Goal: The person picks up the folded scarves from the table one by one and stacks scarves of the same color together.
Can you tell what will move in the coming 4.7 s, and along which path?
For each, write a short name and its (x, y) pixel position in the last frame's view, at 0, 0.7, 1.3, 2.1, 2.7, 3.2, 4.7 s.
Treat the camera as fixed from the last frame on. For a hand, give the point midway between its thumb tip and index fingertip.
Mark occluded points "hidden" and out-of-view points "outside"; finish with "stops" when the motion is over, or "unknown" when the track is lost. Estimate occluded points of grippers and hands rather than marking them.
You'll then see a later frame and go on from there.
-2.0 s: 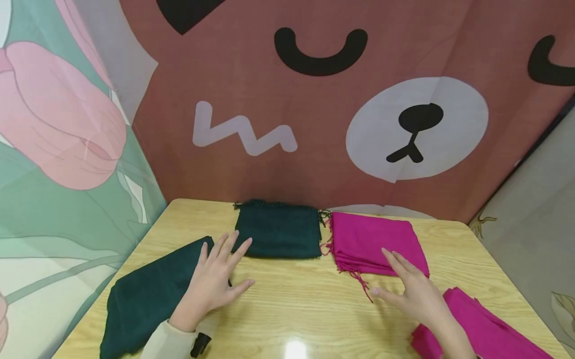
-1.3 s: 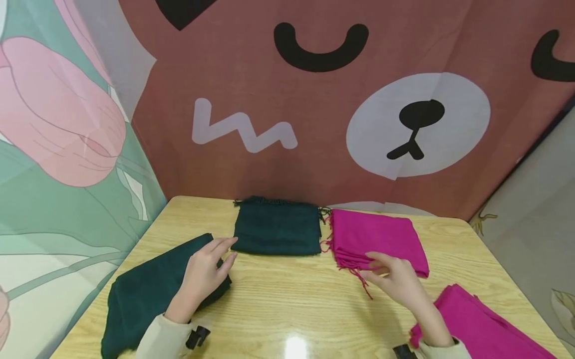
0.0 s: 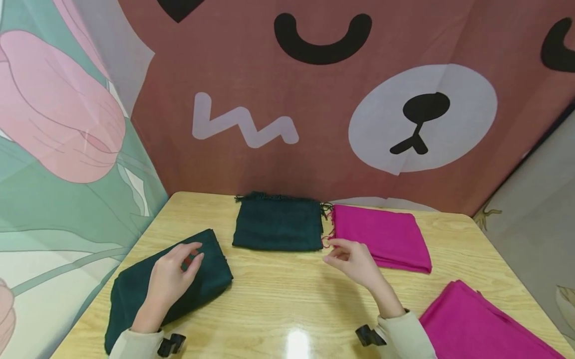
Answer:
left hand: (204, 252) (181, 260) (167, 262) (147, 267) (128, 275) (125, 278) (124, 288)
right hand: (327, 252) (302, 254) (284, 252) (266, 248) (256, 244) (246, 243) (216, 246)

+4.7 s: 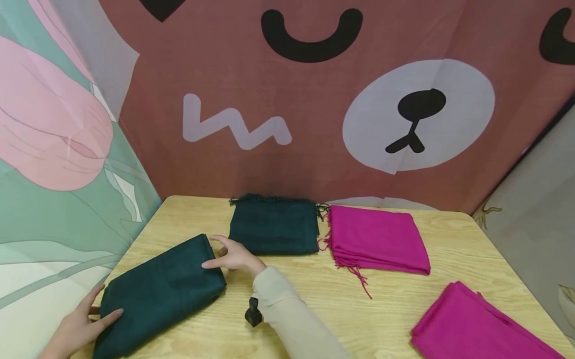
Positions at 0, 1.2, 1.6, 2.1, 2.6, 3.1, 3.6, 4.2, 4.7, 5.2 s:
left hand: (113, 297) (120, 298) (121, 296) (124, 297) (121, 298) (120, 296) (118, 295) (121, 293) (125, 288) (130, 284)
right hand: (208, 252) (200, 257) (197, 258) (198, 264) (200, 265) (199, 264) (198, 263) (202, 260) (207, 257) (211, 255)

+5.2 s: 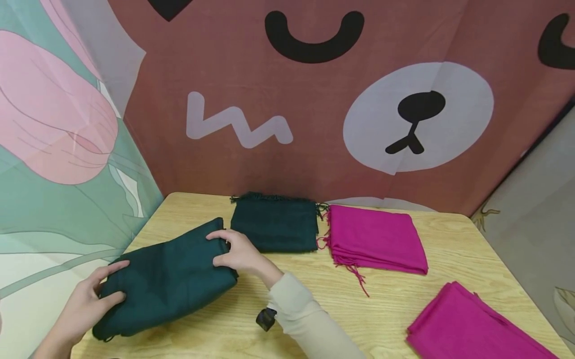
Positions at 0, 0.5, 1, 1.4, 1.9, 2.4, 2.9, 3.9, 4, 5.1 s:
folded dark green scarf: (169, 280) (172, 280) (185, 278) (194, 275) (205, 270) (217, 268) (225, 267) (242, 265) (243, 265) (260, 267)
left hand: (131, 277) (134, 274) (149, 271) (156, 268) (167, 262) (179, 260) (186, 258) (203, 253) (205, 253) (223, 255)
right hand: (211, 250) (214, 250) (224, 248) (236, 246) (249, 243) (261, 244) (269, 245) (287, 246) (288, 246) (304, 254)

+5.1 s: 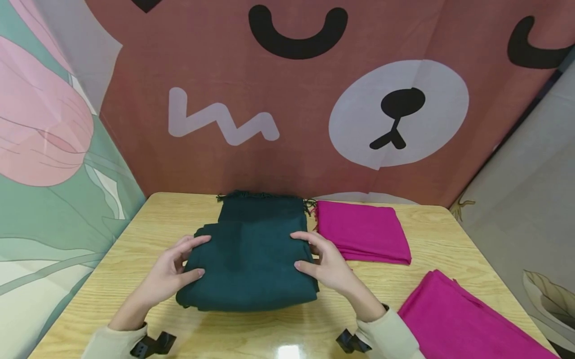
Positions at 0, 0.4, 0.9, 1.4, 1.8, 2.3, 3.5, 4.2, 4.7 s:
folded dark green scarf: (250, 265) (256, 265) (264, 267) (272, 272) (278, 275) (283, 281) (283, 294) stops
left hand: (211, 254) (219, 254) (227, 256) (235, 258) (242, 261) (249, 268) (254, 279) (248, 283) (247, 288)
right hand: (294, 250) (301, 252) (308, 255) (315, 259) (321, 263) (327, 270) (324, 285) (329, 294) (329, 296)

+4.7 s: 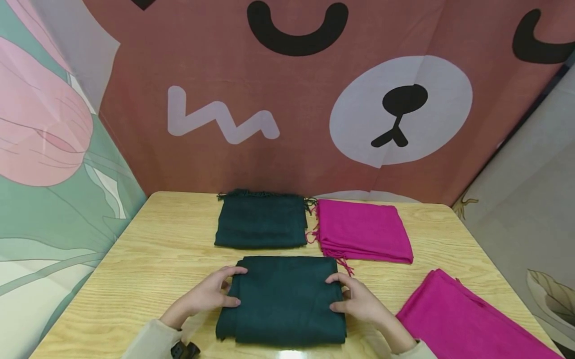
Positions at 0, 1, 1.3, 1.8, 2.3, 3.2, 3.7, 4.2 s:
left hand: (248, 287) (239, 276) (236, 269) (231, 255) (226, 241) (221, 224) (220, 218) (222, 216)
right hand: (330, 296) (334, 274) (331, 263) (324, 247) (319, 234) (310, 222) (305, 218) (304, 217)

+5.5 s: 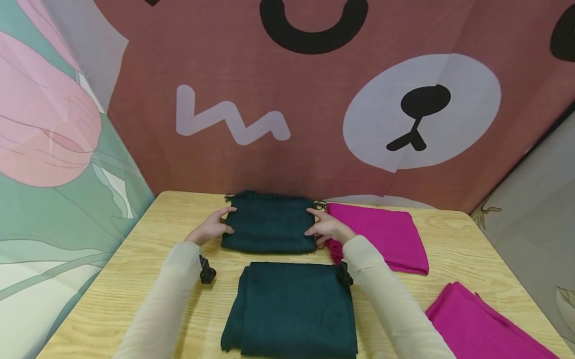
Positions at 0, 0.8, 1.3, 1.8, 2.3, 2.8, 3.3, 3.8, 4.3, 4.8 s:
left hand: (237, 220) (238, 221) (238, 220) (237, 217) (236, 213) (234, 212) (234, 209) (235, 209) (237, 211) (241, 212)
right hand: (309, 221) (308, 221) (307, 224) (308, 219) (309, 214) (308, 213) (309, 210) (312, 210) (315, 212) (319, 212)

